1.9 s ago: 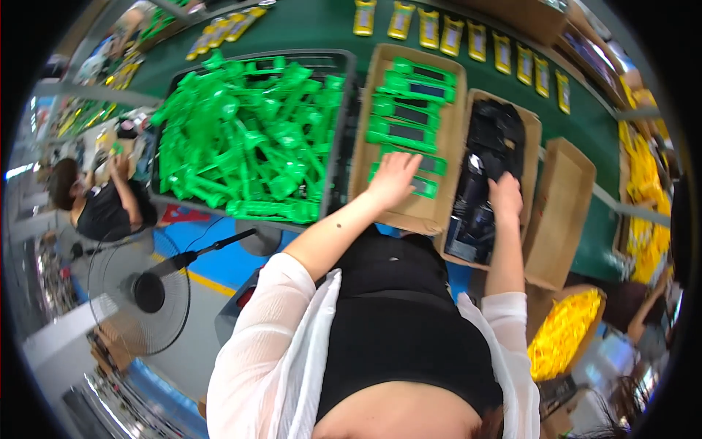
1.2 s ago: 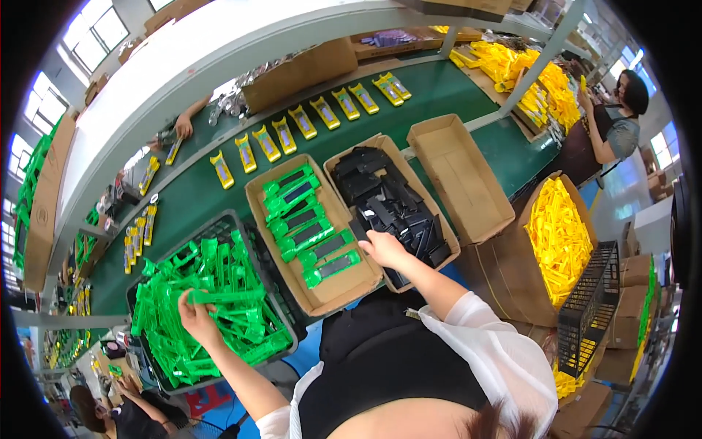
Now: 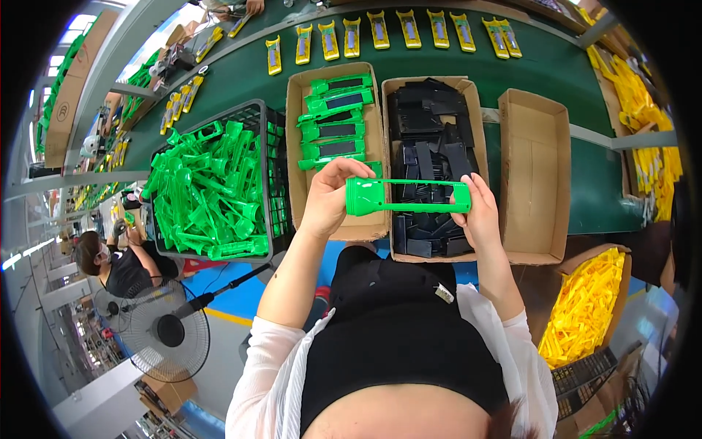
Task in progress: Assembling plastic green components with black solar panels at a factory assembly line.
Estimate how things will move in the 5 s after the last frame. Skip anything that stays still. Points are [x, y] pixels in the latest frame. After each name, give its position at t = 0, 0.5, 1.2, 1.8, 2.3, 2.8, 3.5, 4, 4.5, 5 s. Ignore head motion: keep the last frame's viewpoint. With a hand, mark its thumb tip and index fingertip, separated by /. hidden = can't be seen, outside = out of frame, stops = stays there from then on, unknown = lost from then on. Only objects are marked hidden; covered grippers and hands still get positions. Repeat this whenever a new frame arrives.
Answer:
green plastic frame: [408, 196] [389, 179] [402, 141] [402, 159] [389, 158] [370, 153] [396, 120] [431, 123] [441, 145] [423, 161]
black solar panel: [443, 183] [445, 180] [425, 167] [424, 173] [439, 154] [444, 144] [435, 155] [438, 164] [421, 153] [474, 138]
left hand: [368, 183]/[366, 175] [355, 190]/[355, 181] [390, 170]/[397, 161] [384, 171]/[394, 181] [374, 175]/[385, 180] [356, 176]/[369, 177] [383, 145]/[397, 143] [415, 153]/[416, 141] [409, 172]/[413, 156] [388, 180]/[394, 165]
right hand: [470, 176]/[465, 184] [440, 179]/[437, 188] [430, 183]/[428, 185] [425, 182]/[429, 190] [432, 159]/[428, 163] [434, 153]/[431, 149] [444, 169]/[444, 168] [437, 167]/[439, 174] [439, 166]/[435, 175] [494, 147]/[484, 149]

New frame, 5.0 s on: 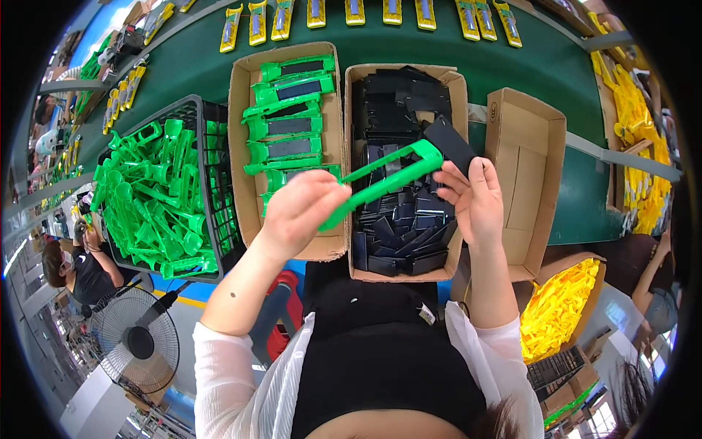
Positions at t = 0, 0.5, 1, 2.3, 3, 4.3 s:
green plastic frame: [382, 179] [402, 218] [407, 210] [404, 206] [386, 202] [374, 208]
black solar panel: [453, 147] [468, 160] [453, 157] [449, 169] [397, 201] [386, 204]
left hand: [335, 205]/[343, 189] [344, 226]/[344, 227] [350, 200]/[337, 205] [353, 211]/[358, 199] [356, 196]/[365, 190] [350, 205]/[359, 198]
right hand: [477, 162]/[464, 163] [487, 177]/[478, 177] [480, 171]/[473, 178] [462, 172]/[457, 180] [421, 203]/[423, 214] [403, 204]/[419, 214]

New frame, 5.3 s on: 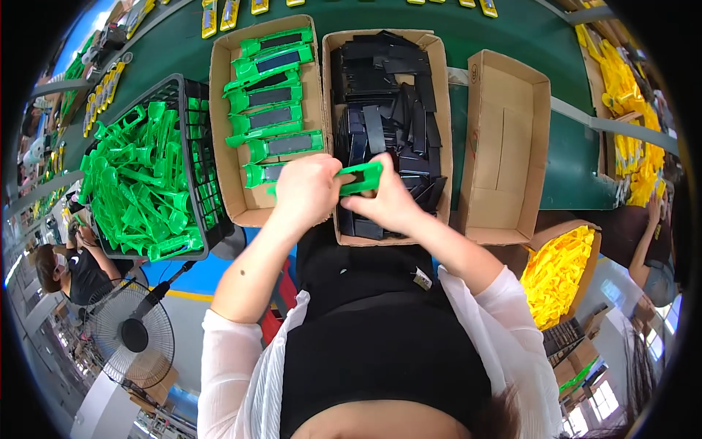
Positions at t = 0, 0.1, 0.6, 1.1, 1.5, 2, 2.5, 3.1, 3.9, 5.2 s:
green plastic frame: [342, 181] [329, 190] [278, 181] [271, 189] stops
black solar panel: [349, 180] [338, 190] [304, 189] [274, 189] stops
green plastic frame: hidden hidden hidden hidden [159, 189] [133, 168] [143, 166] [155, 164] [211, 152] [284, 190]
black solar panel: hidden hidden hidden hidden [402, 115] [336, 155] [344, 164] [317, 174] [253, 183] [296, 185]
left hand: [345, 183]/[335, 183] [325, 185]/[315, 181] [275, 178]/[283, 158] [191, 198]/[166, 189] [165, 213]/[160, 203] [115, 209]/[116, 204] [108, 169]/[116, 168] [141, 185]/[140, 179] [192, 196]/[218, 186] [259, 195]/[266, 185]
right hand: [347, 210]/[367, 175] [342, 216]/[354, 188] [373, 147]/[395, 137] [384, 130]/[401, 133] [390, 125]/[399, 131] [332, 170]/[340, 168] [340, 177]/[347, 176] [312, 190]/[322, 187] [250, 185]/[257, 185] [306, 180]/[322, 185]

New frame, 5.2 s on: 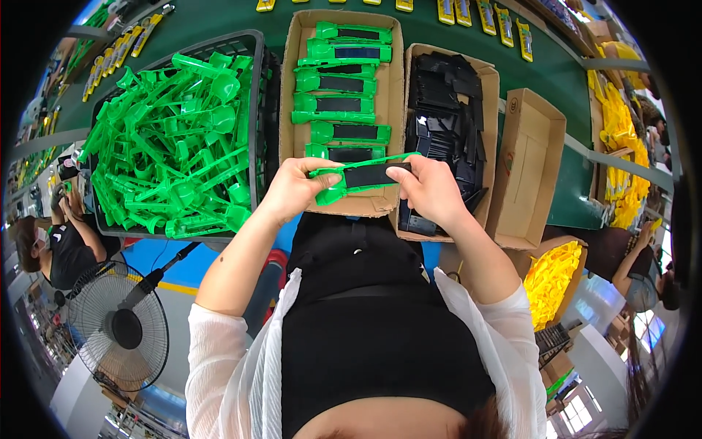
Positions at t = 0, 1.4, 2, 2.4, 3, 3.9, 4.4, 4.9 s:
green plastic frame: [362, 178] [371, 169] [332, 144] [350, 158] [331, 146] stops
black solar panel: [375, 175] [374, 171] [331, 135] [358, 159] [336, 146] stops
green plastic frame: hidden hidden hidden hidden hidden [123, 147] [346, 163] [385, 151]
black solar panel: hidden hidden hidden hidden hidden [448, 154] [410, 143] [395, 157]
left hand: [339, 178]/[344, 170] [362, 176]/[354, 168] [341, 121]/[337, 145] [345, 157]/[339, 152] [302, 174]/[294, 163] [117, 179]/[110, 175] [325, 172]/[333, 179] [341, 175]/[352, 160]
right hand: [393, 170]/[402, 178] [378, 176]/[395, 169] [463, 145]/[475, 144] [454, 147]/[462, 141] [456, 146]/[467, 144] [452, 147]/[446, 139] [417, 137]/[412, 136] [385, 162]/[377, 155]

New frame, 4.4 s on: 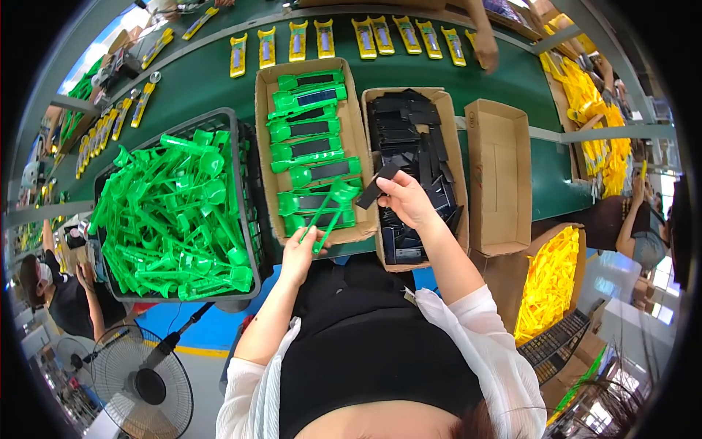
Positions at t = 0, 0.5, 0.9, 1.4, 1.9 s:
green plastic frame: [328, 215] [354, 199] [316, 197] [320, 177] [330, 212]
black solar panel: [377, 185] [363, 203] [372, 165] [333, 198] [346, 210]
left hand: [311, 226]/[319, 231] [320, 228]/[330, 212] [295, 217]/[295, 204] [303, 205]/[312, 196] [304, 219]/[311, 207]
right hand: [382, 179]/[378, 178] [355, 209]/[348, 204] [365, 173]/[365, 167] [349, 195]/[349, 201] [361, 209]/[368, 214]

